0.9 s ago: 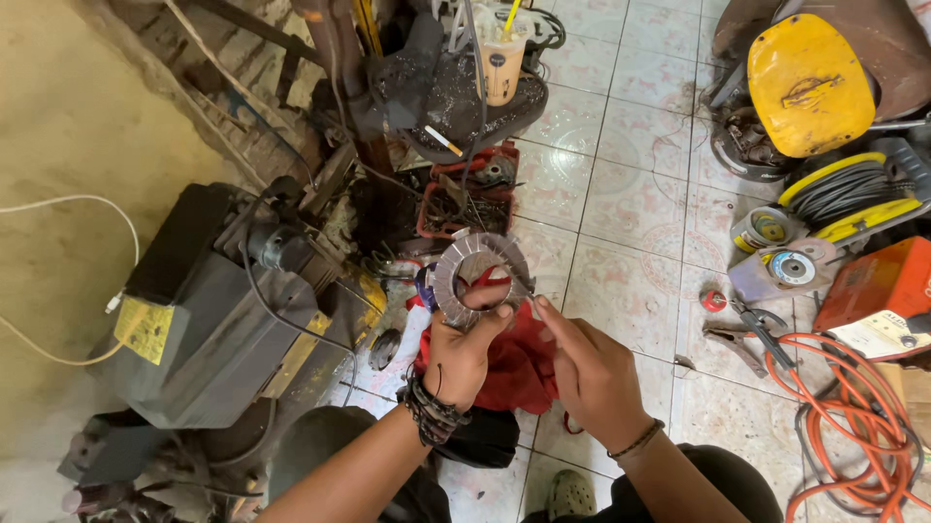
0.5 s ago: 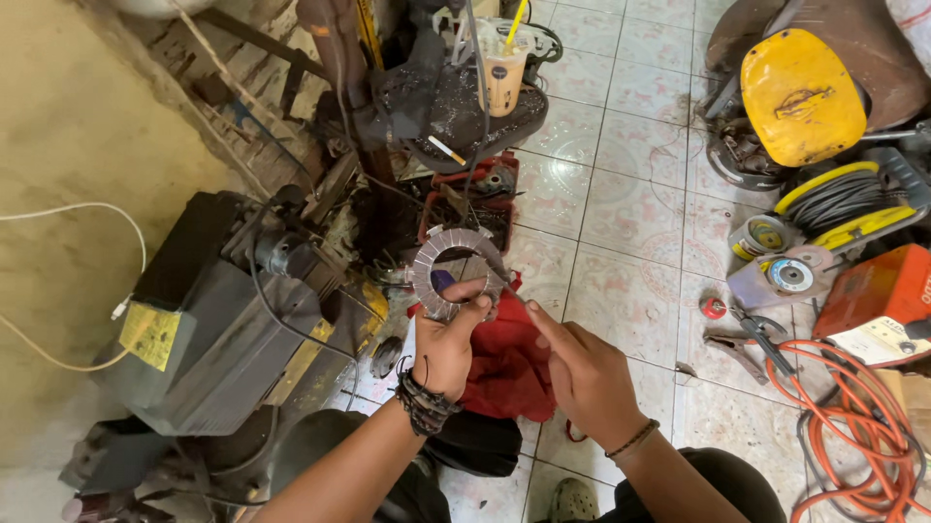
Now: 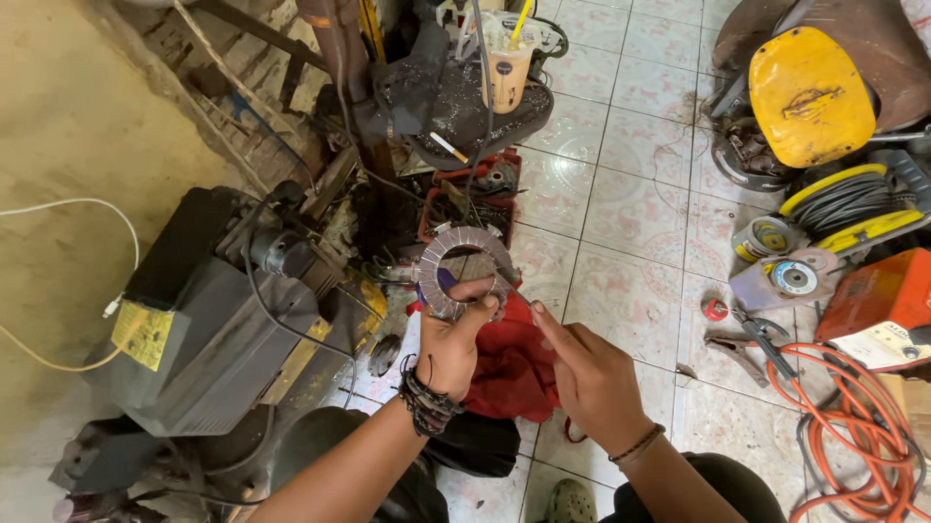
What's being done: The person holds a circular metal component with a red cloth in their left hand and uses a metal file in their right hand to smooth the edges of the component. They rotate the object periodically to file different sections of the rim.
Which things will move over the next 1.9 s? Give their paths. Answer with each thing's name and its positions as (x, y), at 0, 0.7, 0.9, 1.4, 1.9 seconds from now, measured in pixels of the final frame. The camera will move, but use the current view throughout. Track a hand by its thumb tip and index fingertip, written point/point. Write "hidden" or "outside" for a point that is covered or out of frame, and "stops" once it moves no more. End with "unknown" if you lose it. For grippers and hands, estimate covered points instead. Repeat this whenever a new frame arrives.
left hand: (492, 298)/(496, 286) (493, 296)/(494, 302) (497, 304)/(501, 290) (497, 303)/(502, 293) (505, 311)/(508, 302)

